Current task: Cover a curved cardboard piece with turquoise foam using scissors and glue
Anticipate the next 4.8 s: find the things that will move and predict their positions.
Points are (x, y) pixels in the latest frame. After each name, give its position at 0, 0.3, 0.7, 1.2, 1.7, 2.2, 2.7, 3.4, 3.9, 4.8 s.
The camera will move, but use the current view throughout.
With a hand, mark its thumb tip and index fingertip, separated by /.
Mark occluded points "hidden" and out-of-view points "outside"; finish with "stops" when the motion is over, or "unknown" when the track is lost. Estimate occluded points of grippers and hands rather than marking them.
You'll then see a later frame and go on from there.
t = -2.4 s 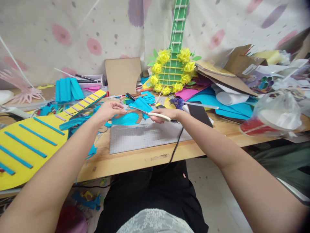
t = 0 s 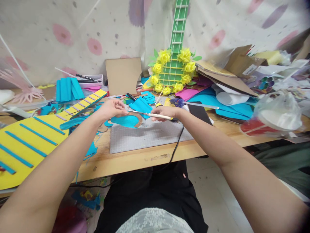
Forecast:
curved cardboard piece with turquoise foam: (126, 120) (126, 119) (129, 114) (131, 115) (131, 116) (131, 116) (131, 117) (135, 118) stops
left hand: (131, 115)/(124, 108) (130, 113)/(125, 106) (126, 109)/(123, 103) (130, 109)/(126, 104) (130, 110)/(125, 105) (130, 110)/(125, 104) (130, 110)/(125, 106) (134, 111)/(126, 106) stops
right hand: (149, 122)/(156, 119) (149, 121)/(154, 119) (151, 118)/(155, 120) (148, 118)/(153, 121) (148, 120)/(153, 119) (150, 120)/(155, 118) (149, 120)/(154, 118) (147, 119)/(153, 118) (144, 118)/(149, 118) (144, 117)/(148, 118)

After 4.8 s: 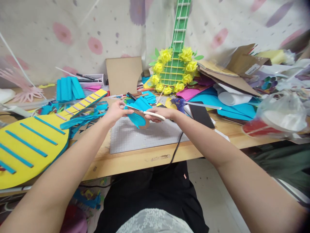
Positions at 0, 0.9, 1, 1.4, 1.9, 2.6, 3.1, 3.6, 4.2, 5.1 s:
white-handled scissors: (145, 113) (144, 110) (144, 107) (146, 100) (141, 100) (150, 95) (147, 98) (144, 98) (143, 110) (141, 110)
curved cardboard piece with turquoise foam: (137, 118) (137, 117) (136, 115) (134, 114) (133, 119) (143, 112) (132, 102) (130, 102) (119, 102) (121, 101)
left hand: (136, 112)/(128, 106) (135, 111)/(127, 106) (133, 110)/(126, 106) (129, 109)/(126, 108) (138, 113)/(137, 111) (139, 115)/(137, 114) (131, 109)/(129, 109) (135, 109)/(135, 110) (124, 104)/(125, 105) (129, 105)/(130, 104)
right hand: (144, 117)/(149, 118) (144, 114)/(150, 115) (143, 111)/(149, 113) (141, 112)/(147, 108) (139, 111)/(143, 107) (143, 102)/(149, 101) (139, 108)/(145, 105) (136, 107)/(143, 105) (140, 116)/(148, 119) (140, 116)/(147, 119)

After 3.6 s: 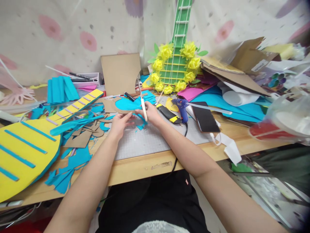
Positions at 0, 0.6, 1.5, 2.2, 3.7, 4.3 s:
white-handled scissors: (142, 100) (141, 114) (139, 114) (141, 114) (144, 112) (146, 110)
curved cardboard piece with turquoise foam: (127, 105) (114, 104) (116, 103) (118, 104) (114, 103) (115, 103)
left hand: (132, 112)/(132, 113) (120, 107)/(121, 108) (126, 108)/(126, 107) (126, 108)/(127, 107) (124, 108)/(123, 108) (124, 109)/(124, 108)
right hand: (134, 109)/(141, 108) (138, 120)/(147, 123) (138, 120)/(146, 123) (139, 120)/(148, 122) (143, 119)/(151, 120) (145, 118)/(153, 118)

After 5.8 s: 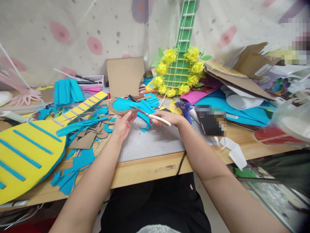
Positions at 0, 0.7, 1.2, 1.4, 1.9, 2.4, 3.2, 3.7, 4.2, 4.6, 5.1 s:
curved cardboard piece with turquoise foam: (123, 106) (123, 106) (124, 106) (124, 106) (125, 105) (130, 106) (131, 105) (131, 106) (132, 106) stops
left hand: (132, 112)/(131, 109) (132, 112)/(132, 109) (133, 112)/(132, 109) (133, 112)/(133, 109) (134, 112)/(133, 111) (137, 115)/(135, 114) (136, 114)/(134, 115) (137, 115)/(135, 115) (138, 117)/(137, 115) stops

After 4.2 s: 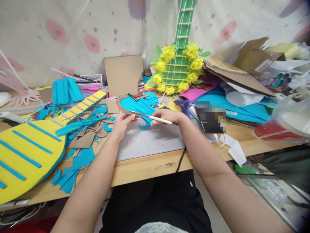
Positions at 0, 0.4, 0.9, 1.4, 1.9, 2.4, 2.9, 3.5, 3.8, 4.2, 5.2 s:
white-handled scissors: (150, 116) (150, 118) (151, 117) (150, 118) (149, 118) (149, 118) (150, 119) (150, 118) (154, 118) (150, 110) (147, 109)
curved cardboard piece with turquoise foam: (130, 105) (131, 106) (132, 106) (132, 106) (133, 108) (133, 108) (133, 108) (131, 107) (132, 108) (129, 108) (122, 106)
right hand: (151, 125)/(157, 123) (151, 125)/(158, 124) (151, 125)/(157, 124) (151, 125)/(155, 125) (148, 126)/(156, 124) (149, 126)/(156, 124) (150, 126)/(158, 124) (150, 126)/(157, 124) (154, 125)/(160, 123) (149, 118)/(156, 120) (144, 112)/(149, 121)

